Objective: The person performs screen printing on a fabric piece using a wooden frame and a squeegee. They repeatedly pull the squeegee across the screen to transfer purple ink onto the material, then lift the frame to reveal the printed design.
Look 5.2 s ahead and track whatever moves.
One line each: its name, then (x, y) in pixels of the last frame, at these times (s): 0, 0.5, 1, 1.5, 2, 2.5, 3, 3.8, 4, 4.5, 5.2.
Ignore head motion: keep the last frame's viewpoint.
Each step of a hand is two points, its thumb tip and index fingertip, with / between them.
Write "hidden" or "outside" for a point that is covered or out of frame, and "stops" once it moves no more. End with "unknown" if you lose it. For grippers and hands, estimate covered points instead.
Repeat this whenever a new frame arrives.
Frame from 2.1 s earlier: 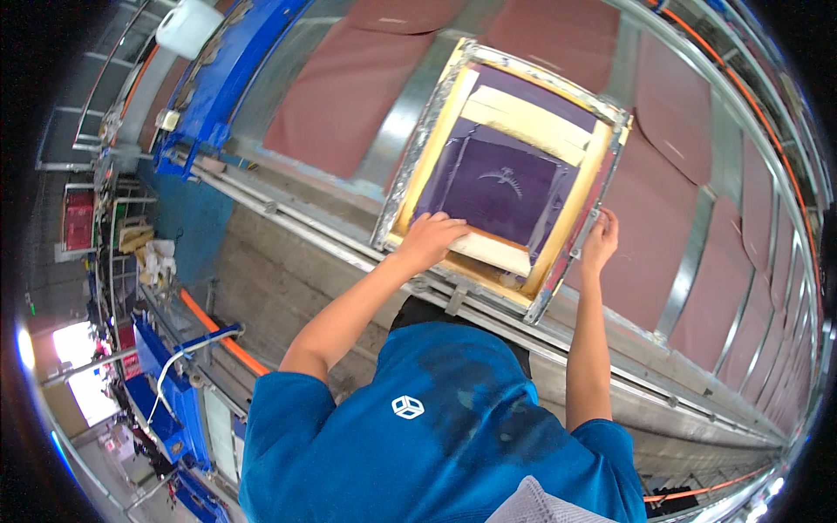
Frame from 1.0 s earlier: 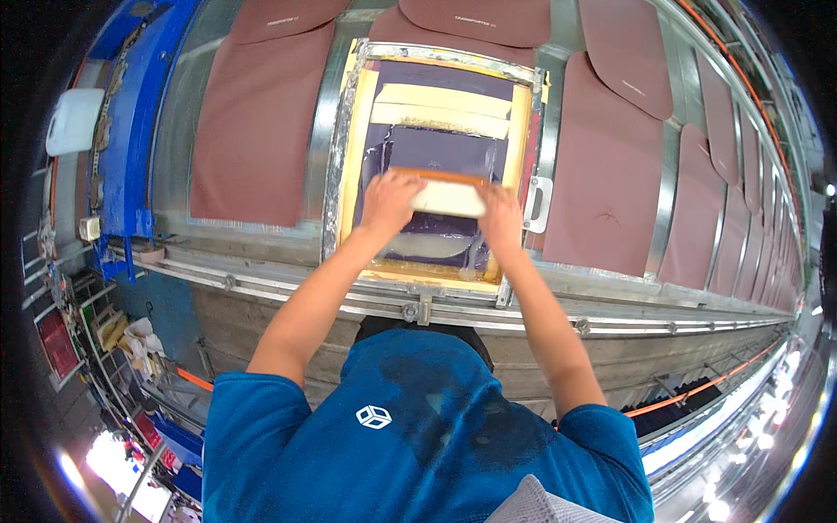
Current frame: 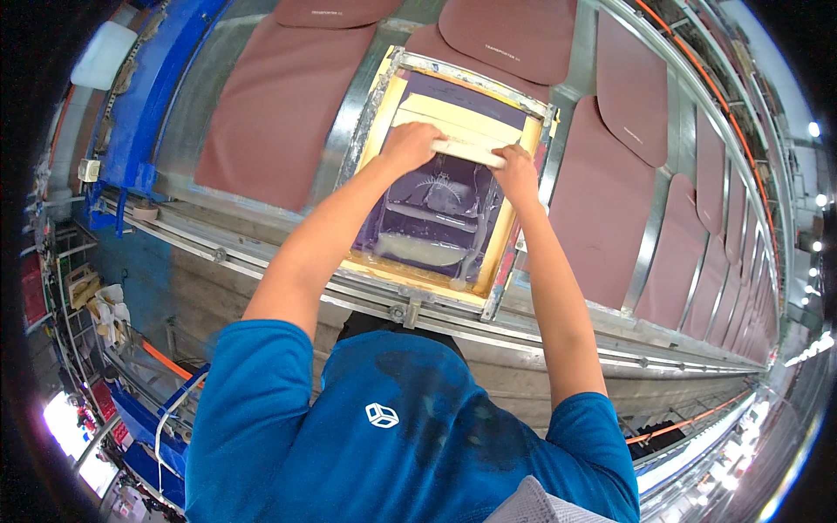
screen printing frame with purple mesh: (447, 180) (447, 180) (447, 180) (447, 180) (466, 171) (419, 158) (424, 140) (423, 191) stops
wooden squeegee with orange blade: (460, 152) (464, 267) (462, 253) (495, 181) (497, 240) (400, 249) (416, 188) (439, 212) (424, 245) (426, 234) (464, 161)
left hand: (429, 149)/(442, 144) (433, 262)/(448, 253) (463, 255)/(456, 233) (490, 185)/(482, 168) (474, 257)/(494, 240) (373, 262)/(386, 241) (367, 201)/(393, 174) (407, 210)/(429, 200) (394, 238)/(415, 226) (394, 232)/(414, 222) (438, 156)/(448, 146)
right hand: (493, 168)/(494, 155) (494, 280)/(491, 263) (488, 262)/(498, 244) (581, 223)/(590, 216) (603, 212)/(598, 208) (537, 184)/(533, 182) (561, 147)/(556, 144) (468, 234)/(468, 213) (455, 260)/(455, 242) (458, 254)/(455, 234) (488, 172)/(491, 161)

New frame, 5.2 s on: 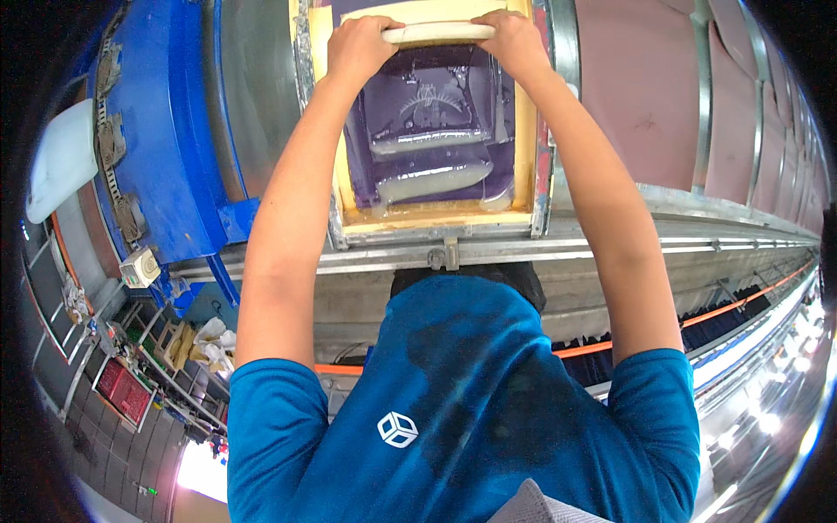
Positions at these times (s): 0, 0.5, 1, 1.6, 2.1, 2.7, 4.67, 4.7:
screen printing frame with purple mesh: (429, 99) (429, 99) (429, 99) (429, 99) (401, 244) (485, 284) (544, 205) (542, 201)
wooden squeegee with orange blade: (435, 34) (447, 219) (458, 301) (404, 145) (425, 380) (364, 382) (497, 120) (515, 119)
left hand: (390, 45)/(399, 26) (399, 236)/(417, 214) (450, 314)/(420, 289) (388, 189)/(349, 143) (410, 386)/(422, 379) (384, 403)/(366, 384) (465, 179)/(459, 134) (476, 170)/(474, 125)
right hand: (481, 35)/(477, 19) (497, 233)/(486, 206) (491, 307)/(496, 273) (609, 208)/(618, 183) (613, 239)/(616, 216) (660, 260)/(664, 234) (687, 191)/(687, 169) (684, 187)/(684, 165)

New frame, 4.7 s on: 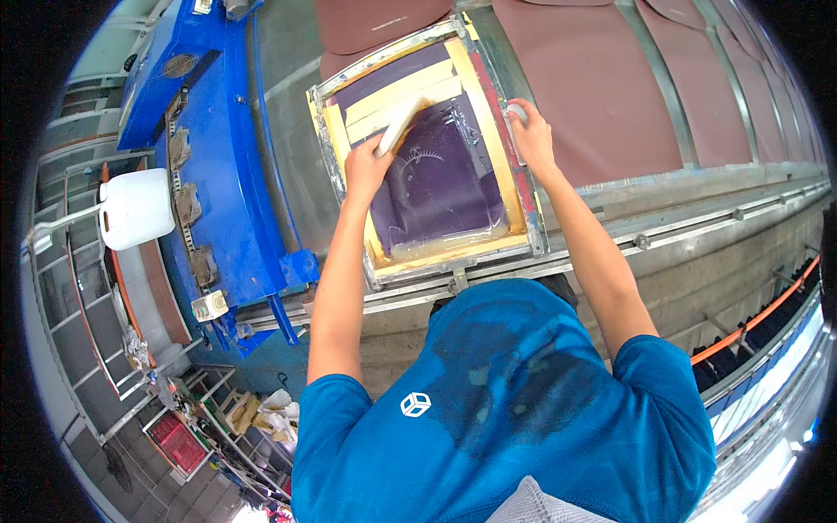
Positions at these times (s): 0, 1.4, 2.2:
screen printing frame with purple mesh: (425, 157) (439, 189) (474, 216)
wooden squeegee with orange blade: (399, 127) (473, 304) (417, 275)
left hand: (388, 152)/(384, 135) (449, 326)/(464, 304) (400, 281)/(403, 272)
right hand: (511, 112)/(512, 103) (536, 154)/(533, 145) (557, 213)/(550, 202)

